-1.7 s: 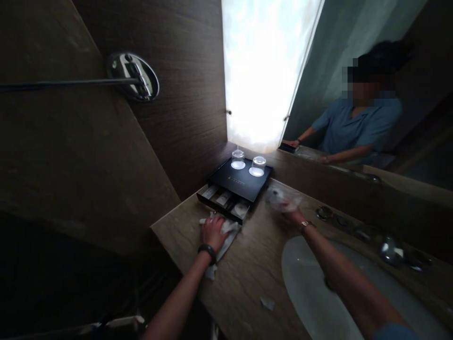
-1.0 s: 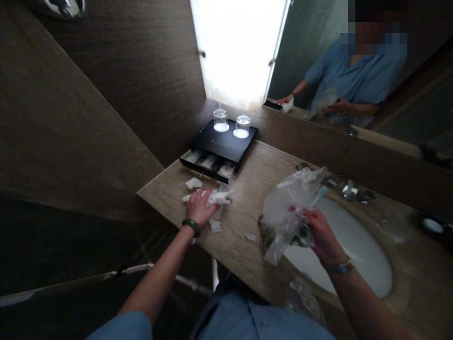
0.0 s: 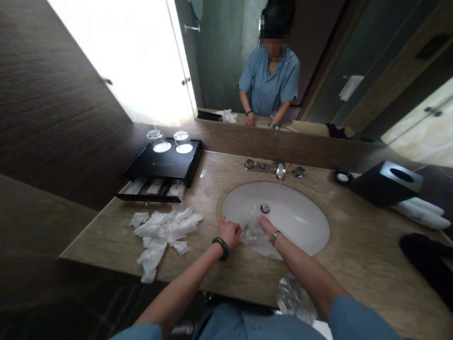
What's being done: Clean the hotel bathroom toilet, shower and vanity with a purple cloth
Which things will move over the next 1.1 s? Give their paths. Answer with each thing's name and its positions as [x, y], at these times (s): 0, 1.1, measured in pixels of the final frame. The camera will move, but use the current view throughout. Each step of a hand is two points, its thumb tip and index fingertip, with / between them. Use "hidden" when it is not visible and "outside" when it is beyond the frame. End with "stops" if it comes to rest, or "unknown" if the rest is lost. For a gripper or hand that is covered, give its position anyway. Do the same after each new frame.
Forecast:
crumpled white tissues: [164, 233] [180, 233]
left hand: [242, 228]/[239, 237] [169, 222]/[177, 215]
right hand: [250, 215]/[253, 217] [178, 243]/[167, 217]

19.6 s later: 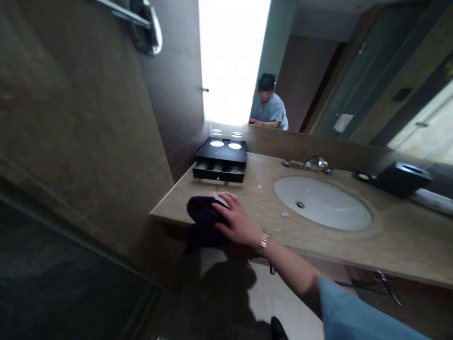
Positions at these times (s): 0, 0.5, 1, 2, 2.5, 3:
purple cloth: [207, 221] [297, 247] [279, 232] [252, 211] [271, 196] [213, 159]
right hand: [216, 230]/[211, 213] [300, 251]/[289, 241] unknown

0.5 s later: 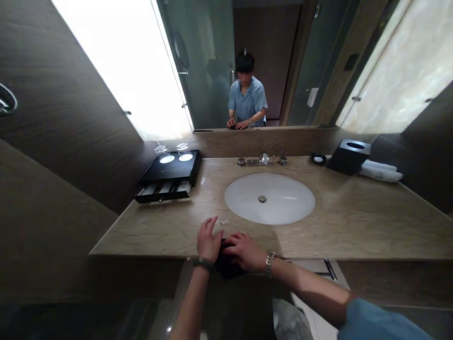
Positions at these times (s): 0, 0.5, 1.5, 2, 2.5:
purple cloth: [229, 260] [216, 247] [197, 229] [219, 207] [157, 182]
left hand: [215, 236]/[213, 226] [187, 228]/[186, 230] [141, 186]/[138, 188] [145, 186]/[146, 193] [144, 188]/[151, 190]

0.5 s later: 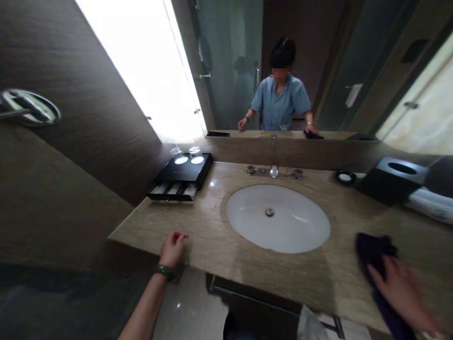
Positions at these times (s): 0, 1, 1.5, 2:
purple cloth: [207, 259] [195, 234] [218, 215] [167, 182]
left hand: [182, 234]/[181, 236] [155, 183]/[154, 184] [156, 185]/[157, 190] [157, 185]/[163, 187]

